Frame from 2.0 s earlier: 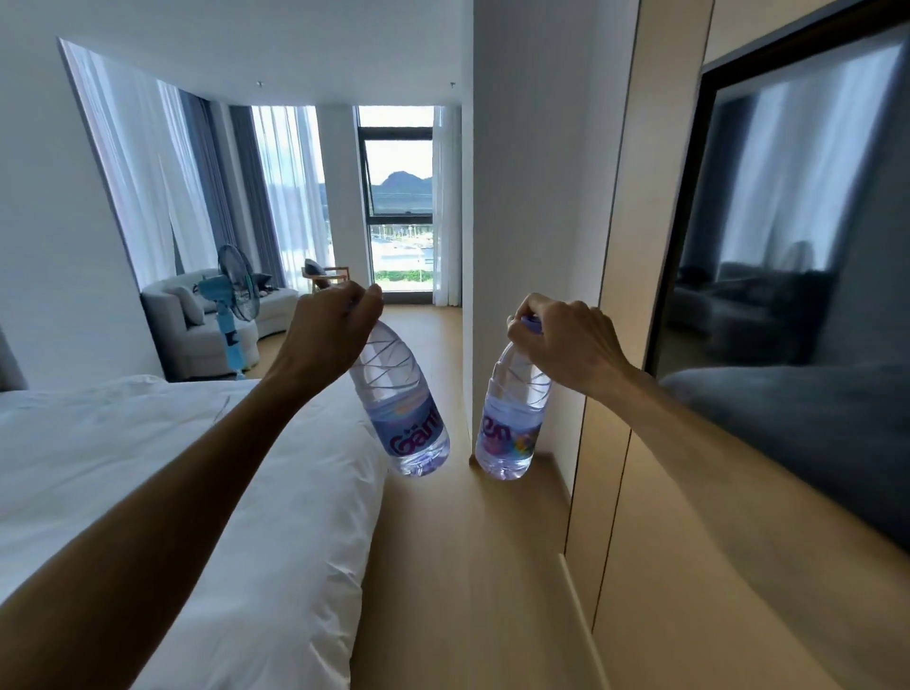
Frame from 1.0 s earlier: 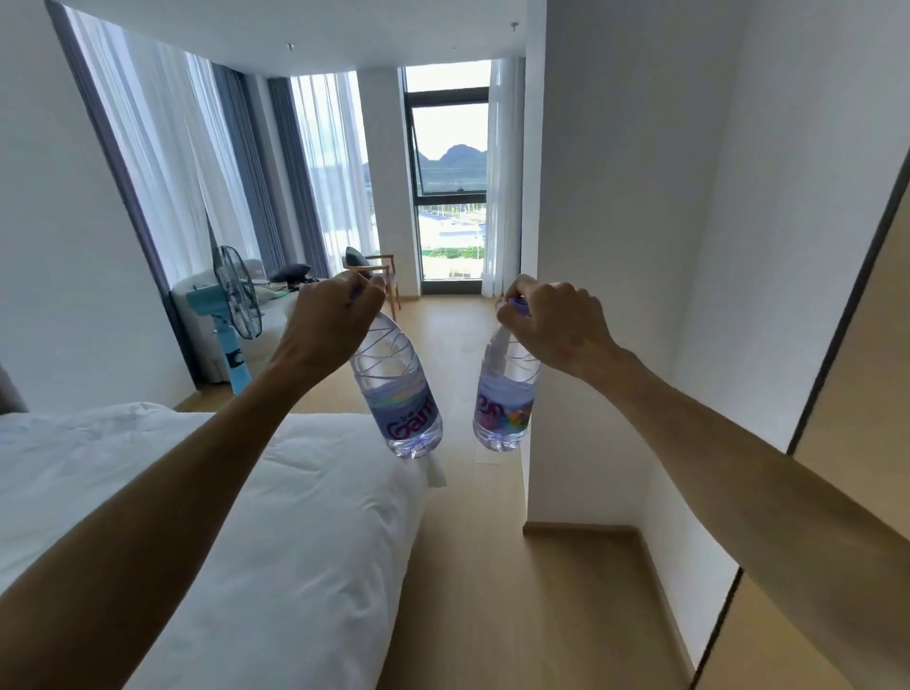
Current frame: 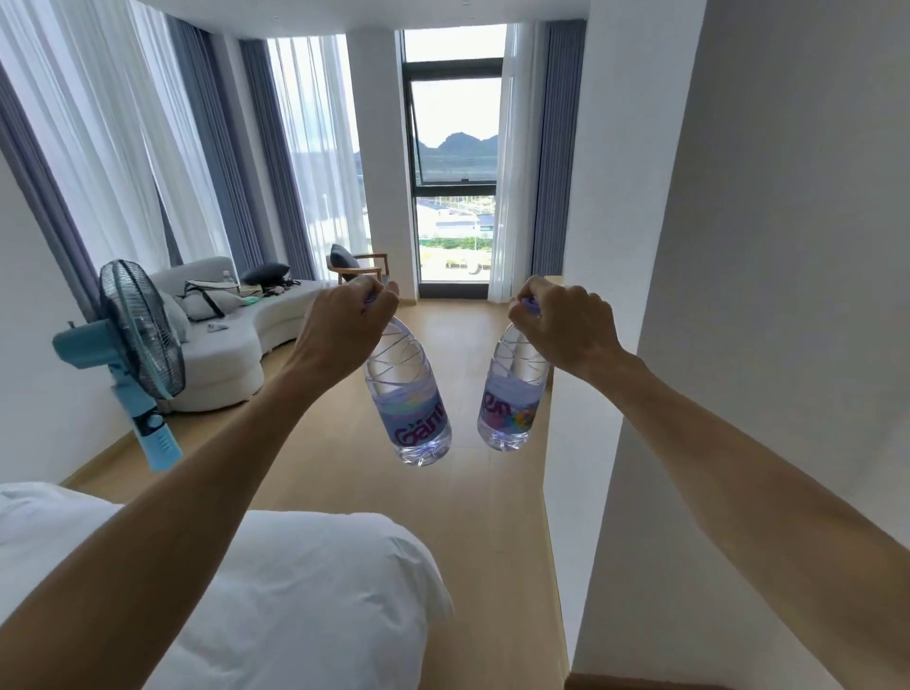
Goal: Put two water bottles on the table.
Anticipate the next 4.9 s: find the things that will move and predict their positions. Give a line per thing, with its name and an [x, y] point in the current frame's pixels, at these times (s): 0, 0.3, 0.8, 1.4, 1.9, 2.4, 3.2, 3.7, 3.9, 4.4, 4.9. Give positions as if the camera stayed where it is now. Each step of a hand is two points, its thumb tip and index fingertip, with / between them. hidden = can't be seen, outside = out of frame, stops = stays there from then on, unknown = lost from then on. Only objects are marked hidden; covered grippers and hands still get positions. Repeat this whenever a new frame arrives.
water bottle with purple cap: [407, 390] [419, 326] [422, 287] [435, 259] [458, 242] [482, 237] [541, 237] [574, 248] [583, 250] [600, 258] [600, 262]
water bottle with purple cap: [513, 381] [492, 321] [471, 286] [472, 257] [488, 243] [508, 241] [560, 245] [589, 252] [596, 257] [605, 263] [604, 266]
left hand: [391, 280]/[381, 315] [414, 248]/[403, 274] [416, 233]/[412, 249] [433, 221]/[429, 231] [456, 213]/[453, 221] [483, 214]/[480, 220] [546, 223]/[543, 228] [582, 238]/[576, 240] [593, 244]/[586, 244] [609, 253]/[609, 256] [609, 258]/[612, 260]
right hand: [515, 299]/[525, 302] [489, 263]/[497, 265] [466, 244]/[472, 248] [474, 227]/[479, 232] [490, 221]/[494, 226] [511, 222]/[515, 226] [568, 232]/[570, 237] [598, 243]/[598, 246] [605, 248]/[605, 251] [611, 256]/[614, 258] [608, 259]/[613, 261]

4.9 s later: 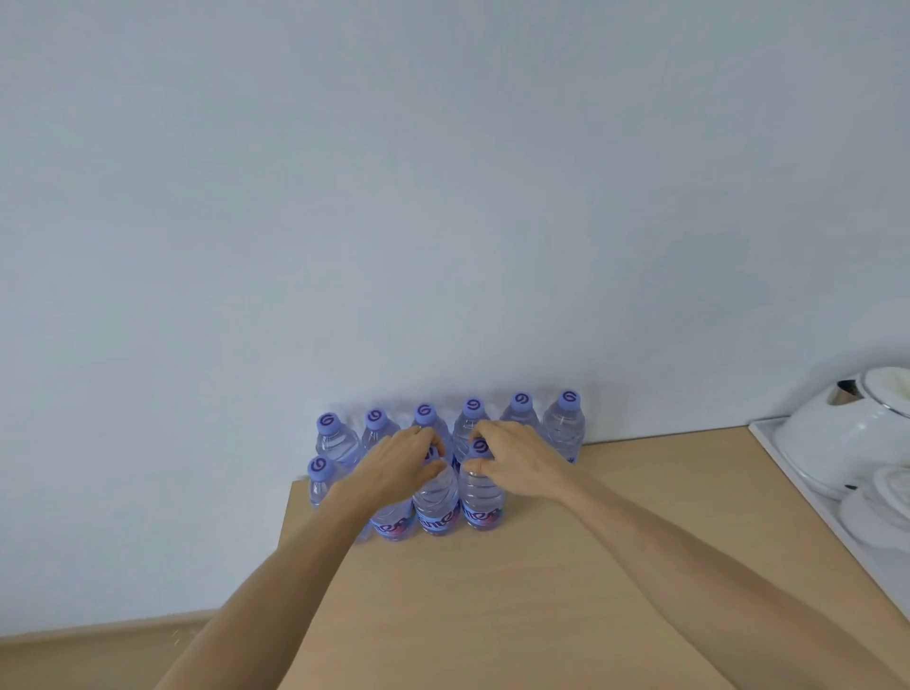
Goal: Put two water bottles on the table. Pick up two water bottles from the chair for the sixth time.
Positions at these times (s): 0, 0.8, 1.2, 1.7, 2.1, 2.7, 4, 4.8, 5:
left hand: [445, 456]/[438, 449] [437, 405]/[432, 407] [545, 310]/[550, 307] outside unknown
right hand: [466, 459]/[482, 450] [498, 422]/[509, 409] [639, 362]/[647, 354] outside unknown

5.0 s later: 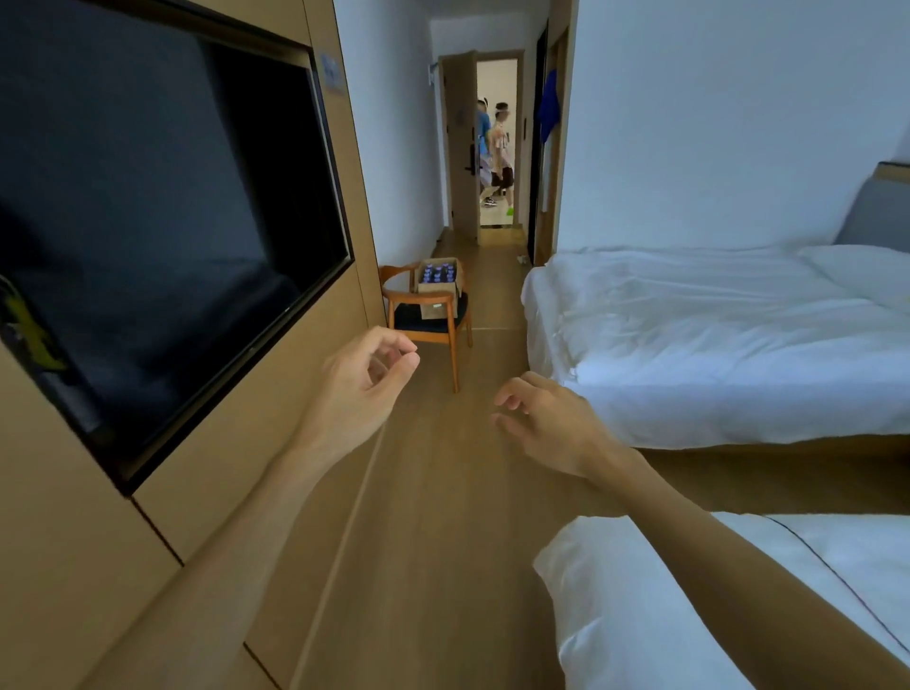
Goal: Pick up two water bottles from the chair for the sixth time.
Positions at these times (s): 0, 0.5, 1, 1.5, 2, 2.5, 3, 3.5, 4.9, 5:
left hand: [416, 360]/[417, 355] [417, 268]/[418, 267] [439, 233]/[440, 232] [446, 210]/[447, 210] [447, 204]/[447, 203] [457, 200]/[457, 200] [447, 204]/[449, 204] [430, 233]/[432, 234] [440, 261]/[436, 263] [438, 257]/[433, 259]
right hand: [496, 415]/[495, 405] [473, 310]/[474, 306] [477, 263]/[481, 262] [476, 232]/[479, 232] [470, 215]/[472, 220] [475, 214]/[476, 215] [464, 214]/[464, 215] [447, 235]/[447, 236] [452, 267]/[448, 268] [452, 267]/[448, 267]

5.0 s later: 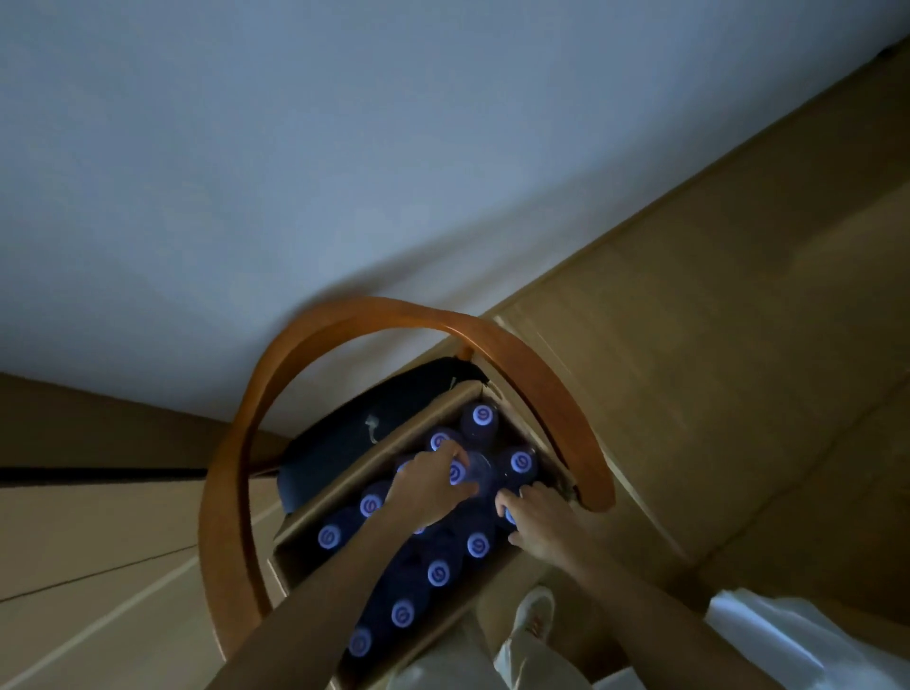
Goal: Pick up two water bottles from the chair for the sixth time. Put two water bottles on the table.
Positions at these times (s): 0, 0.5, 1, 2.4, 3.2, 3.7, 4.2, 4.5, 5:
water bottle with purple cap: [468, 475] [417, 474] [321, 647] hidden hidden hidden hidden hidden hidden
water bottle with purple cap: [510, 515] [516, 497] [499, 483] hidden hidden hidden hidden hidden hidden
left hand: [476, 483]/[462, 462] [396, 459]/[383, 460] outside/[185, 689] unknown
right hand: [508, 529]/[503, 507] [537, 516]/[528, 498] [521, 501]/[528, 482] unknown

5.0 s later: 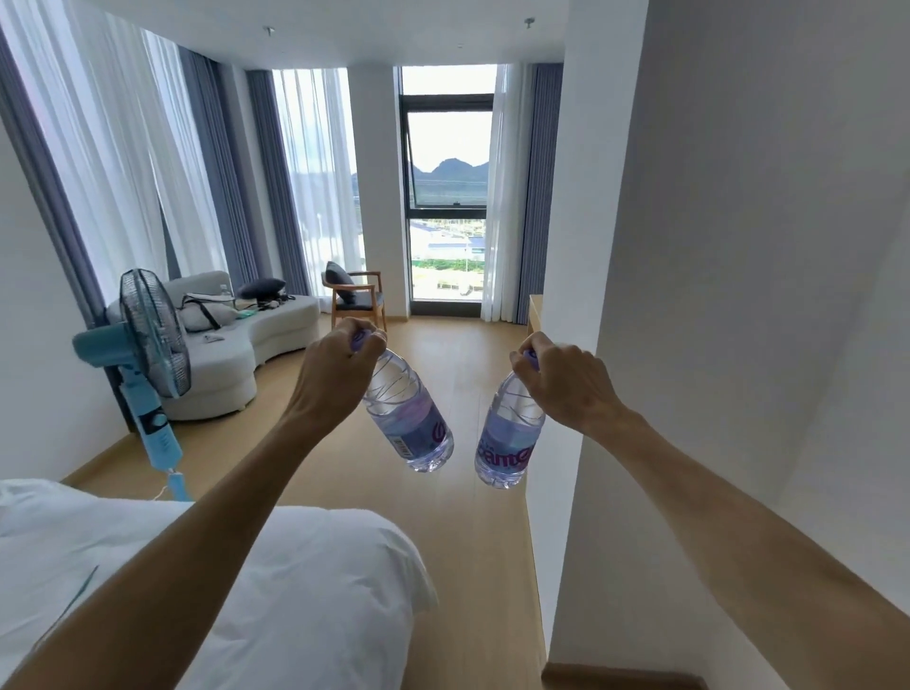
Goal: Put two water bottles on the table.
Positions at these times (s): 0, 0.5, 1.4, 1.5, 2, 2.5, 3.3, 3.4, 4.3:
water bottle with purple cap: [405, 407] [411, 332] [411, 274] [414, 268] [448, 261] [480, 256] [538, 259] [545, 261] [584, 280]
water bottle with purple cap: [510, 424] [477, 343] [451, 280] [453, 275] [482, 269] [512, 262] [556, 266] [561, 268] [587, 284]
left hand: [376, 330]/[378, 339] [396, 281]/[397, 288] [403, 244]/[403, 249] [407, 239]/[406, 244] [444, 237]/[443, 241] [476, 237]/[476, 240] [542, 250]/[540, 252] [551, 253]/[549, 256] [592, 279]/[593, 281]
right hand: [517, 348]/[527, 354] [478, 295]/[485, 302] [453, 253]/[458, 259] [457, 249]/[461, 255] [487, 248]/[490, 253] [517, 245]/[520, 250] [568, 259]/[570, 265] [574, 262]/[575, 267] [596, 285]/[601, 286]

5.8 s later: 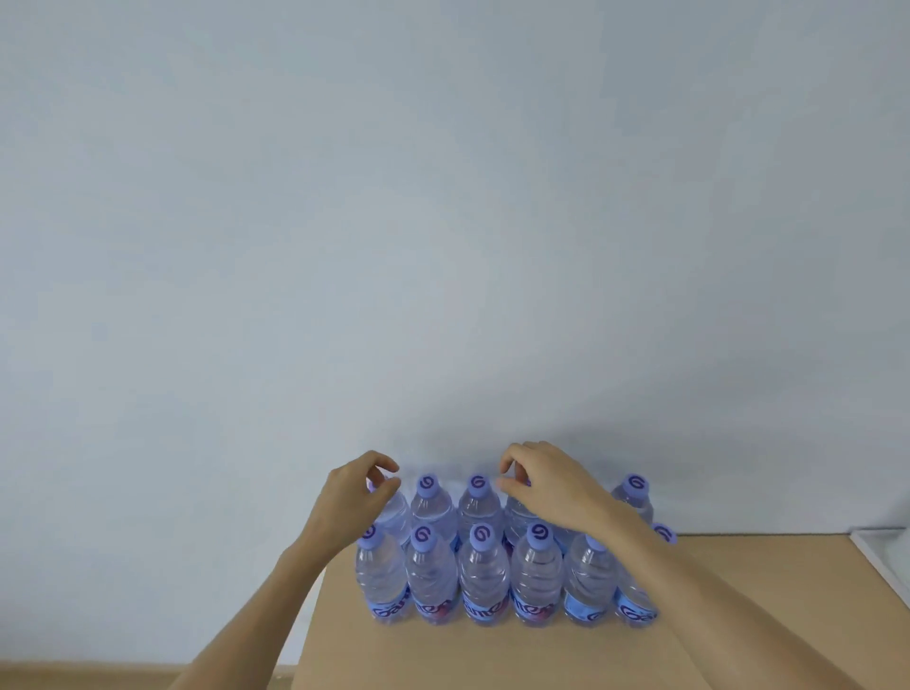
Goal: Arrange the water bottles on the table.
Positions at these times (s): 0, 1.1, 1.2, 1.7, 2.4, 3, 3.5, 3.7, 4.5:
water bottle with purple cap: [388, 511] [368, 506] stops
left hand: [395, 478]/[398, 472] [386, 498]/[375, 479] [373, 498]/[381, 473] [382, 503]/[381, 476] [387, 500]/[382, 484] [405, 486]/[396, 456] [488, 496]/[466, 481] [481, 492]/[480, 475] [492, 500]/[471, 478]
right hand: [497, 474]/[501, 469] [414, 493]/[425, 477] [416, 492]/[430, 478] [416, 495]/[438, 485] [422, 494]/[431, 476] [468, 472]/[469, 449] [539, 491]/[519, 464] [538, 493]/[523, 472] [531, 496]/[521, 469]

